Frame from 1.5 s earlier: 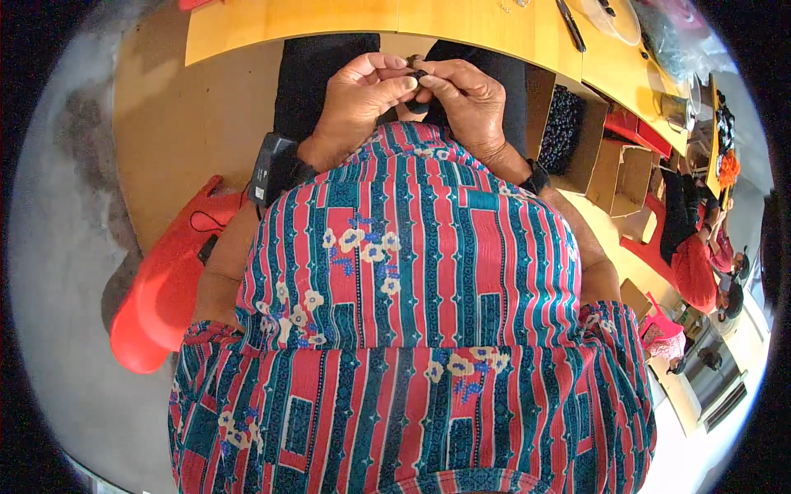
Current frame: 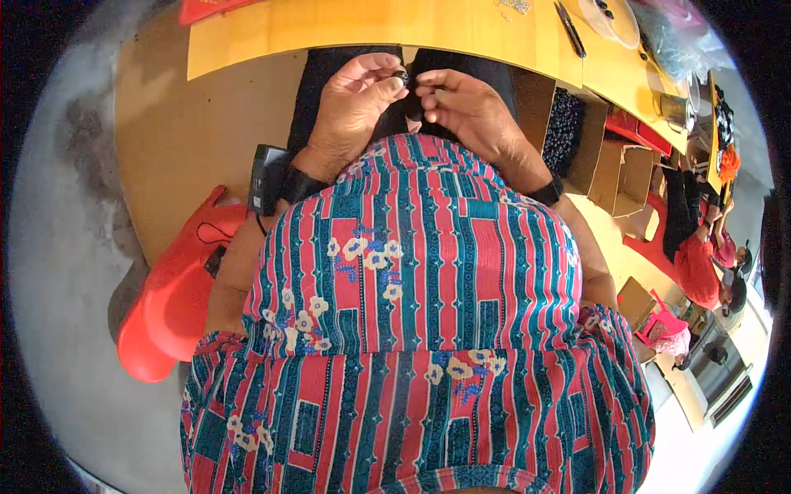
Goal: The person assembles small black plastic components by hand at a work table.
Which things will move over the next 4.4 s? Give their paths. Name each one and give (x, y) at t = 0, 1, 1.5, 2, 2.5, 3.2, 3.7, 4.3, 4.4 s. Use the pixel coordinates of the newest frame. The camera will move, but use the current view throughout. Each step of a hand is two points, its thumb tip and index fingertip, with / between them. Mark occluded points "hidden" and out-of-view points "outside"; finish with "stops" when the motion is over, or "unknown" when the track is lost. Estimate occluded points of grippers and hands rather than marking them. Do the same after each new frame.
small black plastic housing: (400, 78) (419, 74) (424, 80) (422, 82) (420, 80) (425, 84) stops
small black plastic insert: (413, 83) (450, 74) (451, 72) (441, 81) stops
left hand: (393, 84)/(393, 65) (409, 79)/(416, 63) (413, 85)/(417, 69) (418, 90)/(418, 72) (414, 88)/(414, 71) (415, 90)/(417, 74) stops
right hand: (434, 89)/(421, 85) (458, 78)/(439, 60) (460, 74)/(446, 64) (454, 77)/(438, 64) (442, 82)/(430, 73) (455, 79)/(444, 72) (448, 83)/(441, 73) stops

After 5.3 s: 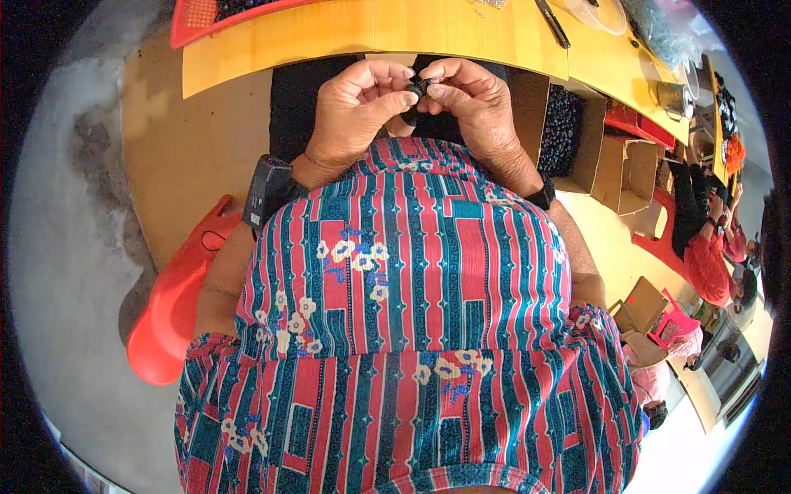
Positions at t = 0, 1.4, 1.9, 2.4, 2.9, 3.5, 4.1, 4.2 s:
left hand: (409, 99)/(408, 78) (411, 98)/(411, 81) (411, 98)/(410, 74) (410, 97)/(410, 75) (412, 97)/(416, 74) (410, 102)/(416, 76) (422, 103)/(428, 83) (421, 103)/(425, 83)
right hand: (431, 88)/(424, 78) (425, 94)/(423, 83) (432, 85)/(426, 77) (436, 79)/(412, 71) (435, 84)/(416, 68) (428, 84)/(414, 66) (418, 105)/(405, 82) (417, 104)/(403, 84)

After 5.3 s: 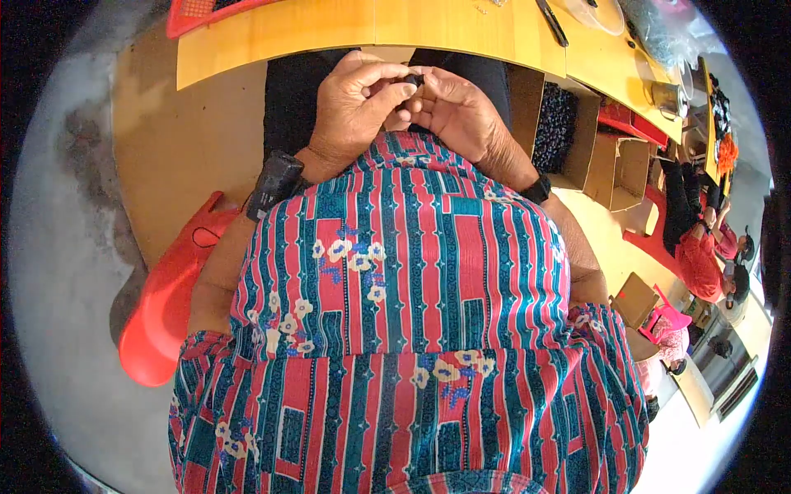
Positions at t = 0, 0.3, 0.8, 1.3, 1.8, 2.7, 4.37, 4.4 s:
right hand: (430, 72)/(409, 76) (433, 71)/(408, 93) (433, 71)/(410, 96) (423, 80)/(419, 78) (423, 79)/(418, 78) (433, 69)/(421, 73) (420, 81)/(412, 102) (420, 81)/(412, 100)

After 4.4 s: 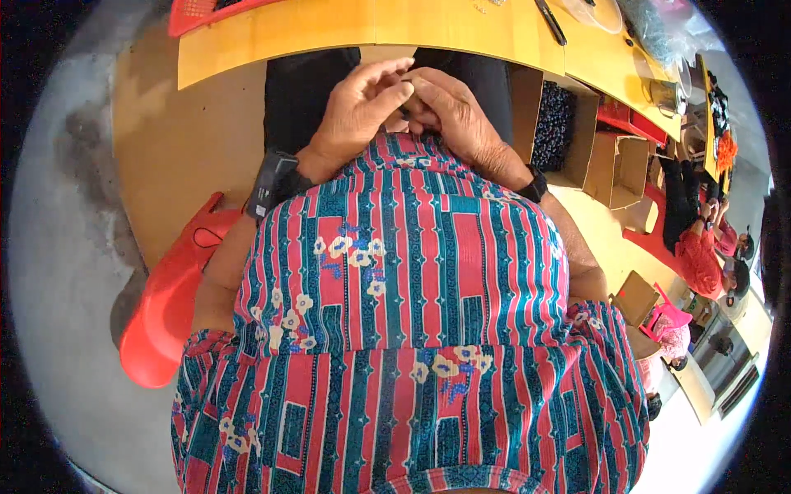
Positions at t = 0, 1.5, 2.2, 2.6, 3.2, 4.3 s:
left hand: (407, 90)/(411, 69) (404, 93)/(404, 81) (418, 94)/(428, 78) (417, 91)/(425, 83) (406, 89)/(408, 74) (414, 91)/(427, 83)
right hand: (420, 80)/(412, 99) (425, 78)/(413, 100) (409, 95)/(396, 102) (406, 93)/(392, 102) (432, 72)/(417, 93) (408, 96)/(396, 93)

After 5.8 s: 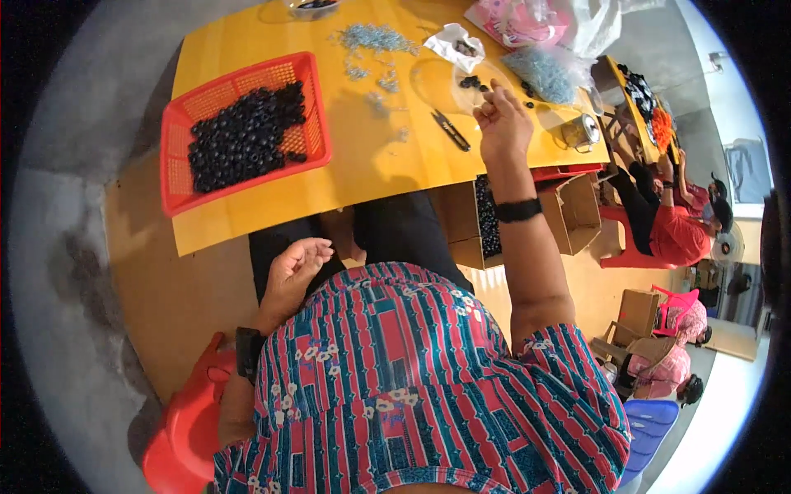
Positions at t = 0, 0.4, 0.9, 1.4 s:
left hand: (317, 255)/(324, 241) (292, 249)/(297, 238) (406, 220)/(407, 196) (414, 222)/(406, 205)
right hand: (498, 89)/(493, 83) (463, 115)/(450, 111) (359, 84)/(351, 89) (352, 100)/(348, 102)

